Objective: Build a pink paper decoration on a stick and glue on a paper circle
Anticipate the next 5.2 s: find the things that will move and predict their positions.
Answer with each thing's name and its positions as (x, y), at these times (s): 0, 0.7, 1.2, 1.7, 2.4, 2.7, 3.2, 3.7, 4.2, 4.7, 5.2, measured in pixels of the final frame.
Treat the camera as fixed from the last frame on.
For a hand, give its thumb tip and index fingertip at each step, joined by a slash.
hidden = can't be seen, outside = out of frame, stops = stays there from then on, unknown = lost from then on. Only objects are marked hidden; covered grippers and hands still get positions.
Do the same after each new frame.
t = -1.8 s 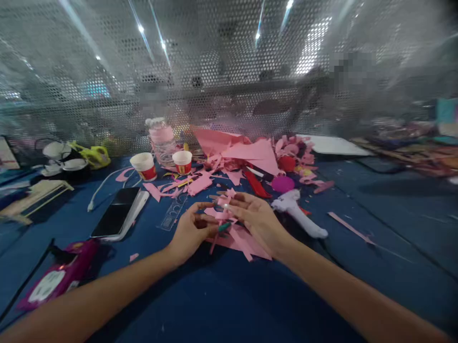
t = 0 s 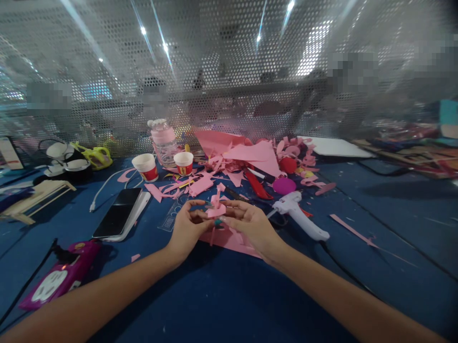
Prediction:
pink paper decoration on a stick: (217, 211) (218, 210) (217, 210) (216, 209) (214, 209) (215, 209) (213, 208) (215, 207) (211, 204) (223, 215) (224, 218)
left hand: (219, 221)/(205, 205) (218, 219)/(206, 205) (220, 221)/(212, 205) (217, 219)/(208, 203) (215, 215)/(205, 202) (214, 214)/(205, 202) (216, 216)/(215, 209) (215, 215)/(215, 209) (212, 212)/(209, 207) (223, 226)/(217, 210) (226, 228)/(218, 214)
right hand: (221, 220)/(221, 203) (222, 217)/(224, 201) (221, 218)/(224, 203) (221, 220)/(225, 202) (219, 222)/(221, 215) (219, 222)/(215, 213) (218, 223)/(215, 212) (218, 218)/(225, 209) (221, 216)/(229, 199) stops

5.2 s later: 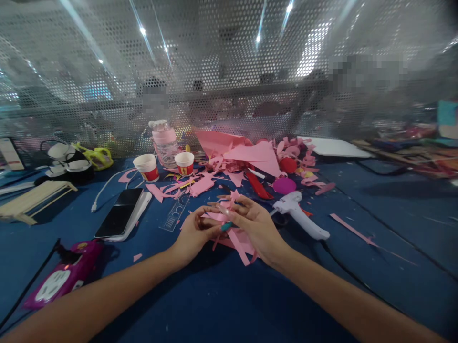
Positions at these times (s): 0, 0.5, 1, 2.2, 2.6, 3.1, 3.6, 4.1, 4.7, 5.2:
pink paper decoration on a stick: (225, 217) (226, 216) (223, 214) (218, 210) (223, 215) (224, 216) (223, 215) (213, 205) (201, 202) (208, 204)
left hand: (228, 227)/(220, 213) (226, 226)/(218, 214) (224, 223)/(216, 212) (219, 217)/(211, 209) (225, 225)/(217, 212) (225, 228)/(218, 214) (225, 227)/(218, 214) (216, 214)/(204, 206) (207, 205)/(195, 200) (212, 213)/(204, 208)
right hand: (226, 212)/(230, 199) (228, 209)/(236, 199) (225, 212)/(231, 195) (223, 215)/(225, 197) (225, 215)/(225, 195) (224, 216)/(224, 203) (225, 215)/(223, 202) (230, 202)/(223, 204) (238, 223)/(235, 215) (213, 229)/(213, 237)

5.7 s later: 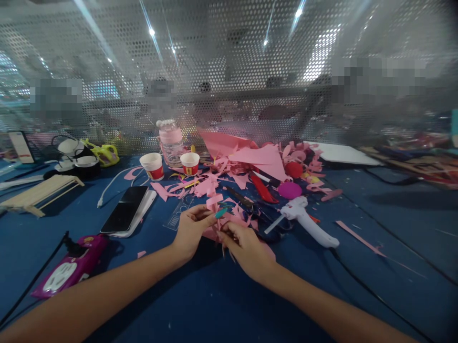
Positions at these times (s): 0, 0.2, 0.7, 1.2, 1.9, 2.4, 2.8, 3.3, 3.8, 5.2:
left hand: (220, 216)/(213, 211) (221, 217)/(216, 210) (221, 217)/(216, 204) (220, 220)/(203, 202) (223, 220)/(211, 200) (220, 219)/(210, 197) (221, 218)/(199, 189) (222, 219)/(215, 209) (224, 218)/(218, 213) (223, 218)/(218, 213)

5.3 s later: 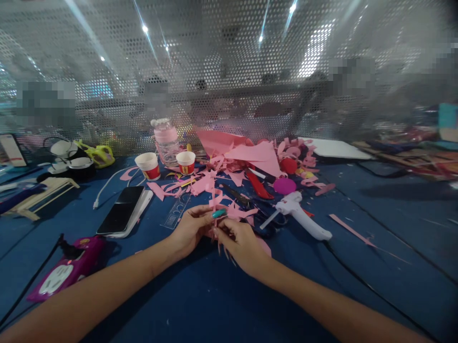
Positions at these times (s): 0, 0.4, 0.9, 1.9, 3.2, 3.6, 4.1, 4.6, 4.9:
white hot glue gun: (298, 212) (298, 212) (298, 212) (298, 212) hidden (296, 211) (283, 213) (264, 217) (256, 223)
left hand: (218, 215)/(214, 209) (218, 214)/(212, 212) (215, 212)/(212, 208) (222, 228)/(225, 221) (221, 217)/(222, 216) (221, 216)/(217, 214) (215, 210)/(217, 209) stops
right hand: (215, 229)/(219, 239) (214, 228)/(216, 239) (212, 228)/(216, 236) (214, 215)/(221, 221) (245, 209)/(244, 205) (300, 225)/(305, 216) unknown

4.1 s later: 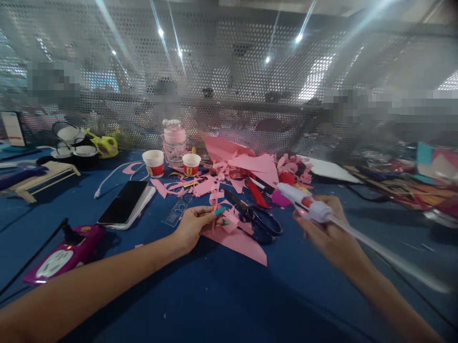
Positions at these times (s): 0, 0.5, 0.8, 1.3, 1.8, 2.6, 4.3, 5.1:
white hot glue gun: (282, 221) (265, 221) (258, 224) (251, 228) (247, 227) (247, 227) hidden (303, 230)

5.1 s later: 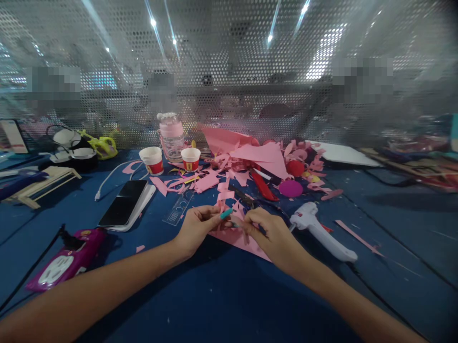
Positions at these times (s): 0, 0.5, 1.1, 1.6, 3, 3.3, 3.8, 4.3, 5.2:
left hand: (227, 214)/(227, 213) (227, 214)/(220, 205) (226, 213)/(217, 202) (226, 214)/(215, 204) (228, 216)/(217, 204) (228, 216)/(218, 204) (230, 218)/(222, 207) (235, 224)/(224, 208) (230, 219)/(221, 206)
right hand: (237, 219)/(250, 241) (240, 216)/(242, 232) (240, 218)/(228, 209) (239, 218)/(226, 207) (244, 213)/(240, 202) (220, 204)/(223, 193) (218, 201)/(221, 188) (224, 193)/(220, 191) (228, 196)/(225, 191)

